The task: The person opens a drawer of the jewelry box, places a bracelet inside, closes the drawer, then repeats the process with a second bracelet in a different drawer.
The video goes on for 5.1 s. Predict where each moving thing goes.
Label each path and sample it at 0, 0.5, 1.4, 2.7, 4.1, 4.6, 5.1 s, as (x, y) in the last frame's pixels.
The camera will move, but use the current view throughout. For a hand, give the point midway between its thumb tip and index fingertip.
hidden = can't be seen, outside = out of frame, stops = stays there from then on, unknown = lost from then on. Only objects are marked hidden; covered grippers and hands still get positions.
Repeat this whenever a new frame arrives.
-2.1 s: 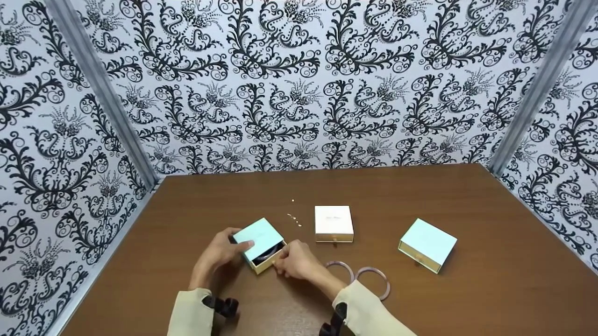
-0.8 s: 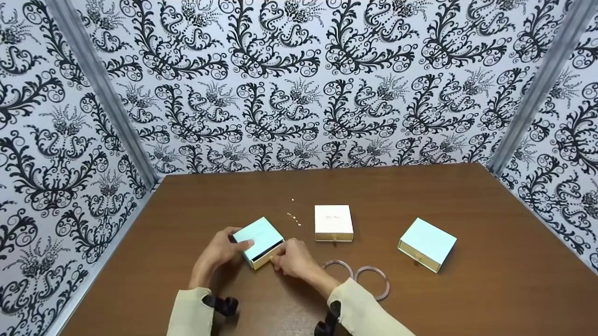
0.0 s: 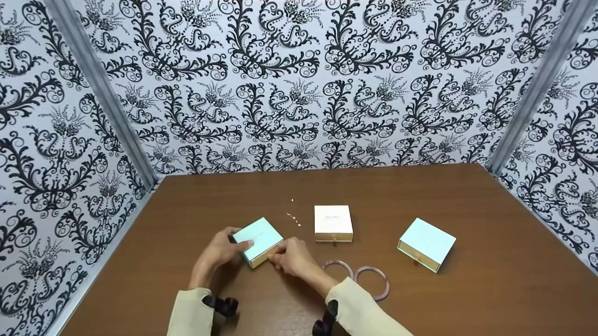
left hand: (248, 240) (249, 239) (249, 238) (272, 228) (314, 216) (317, 217) (322, 218)
right hand: (271, 262) (269, 260) (270, 260) (301, 246) (343, 229) (339, 241) (337, 245)

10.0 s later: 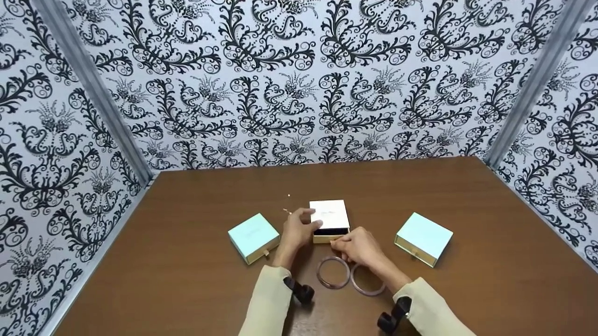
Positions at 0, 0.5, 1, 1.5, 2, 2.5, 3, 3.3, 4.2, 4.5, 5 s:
right hand: (334, 250) (334, 252) (335, 256) (338, 259) (339, 260) (339, 261) (339, 264) (341, 266) (342, 267) (342, 263) (346, 266)

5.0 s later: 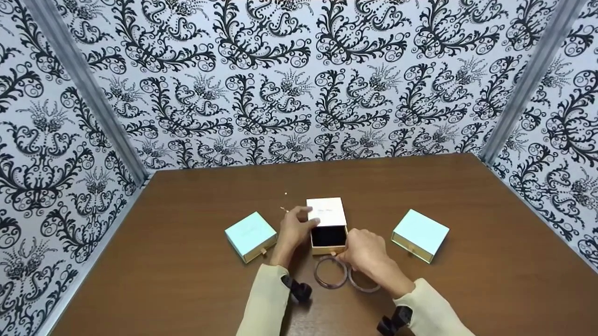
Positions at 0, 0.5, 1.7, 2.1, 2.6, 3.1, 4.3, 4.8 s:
purple bangle bracelet: (330, 273) (330, 273) (330, 266) (332, 255) (334, 245) (334, 244) (329, 235) (327, 234)
right hand: (343, 263) (344, 267) (345, 262) (348, 253) (350, 246) (348, 244) (346, 239) (344, 237)

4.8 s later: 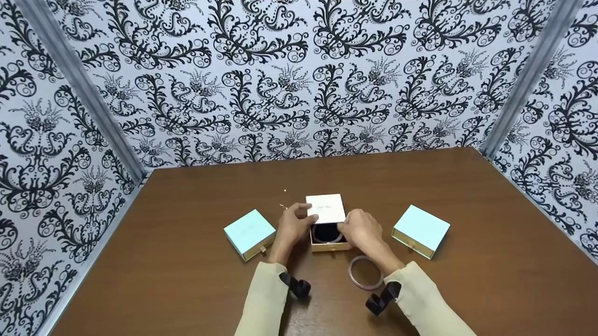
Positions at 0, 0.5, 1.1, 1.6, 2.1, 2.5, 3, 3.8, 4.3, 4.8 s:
right hand: (344, 234) (341, 232) (338, 233) (334, 248) (335, 254) stops

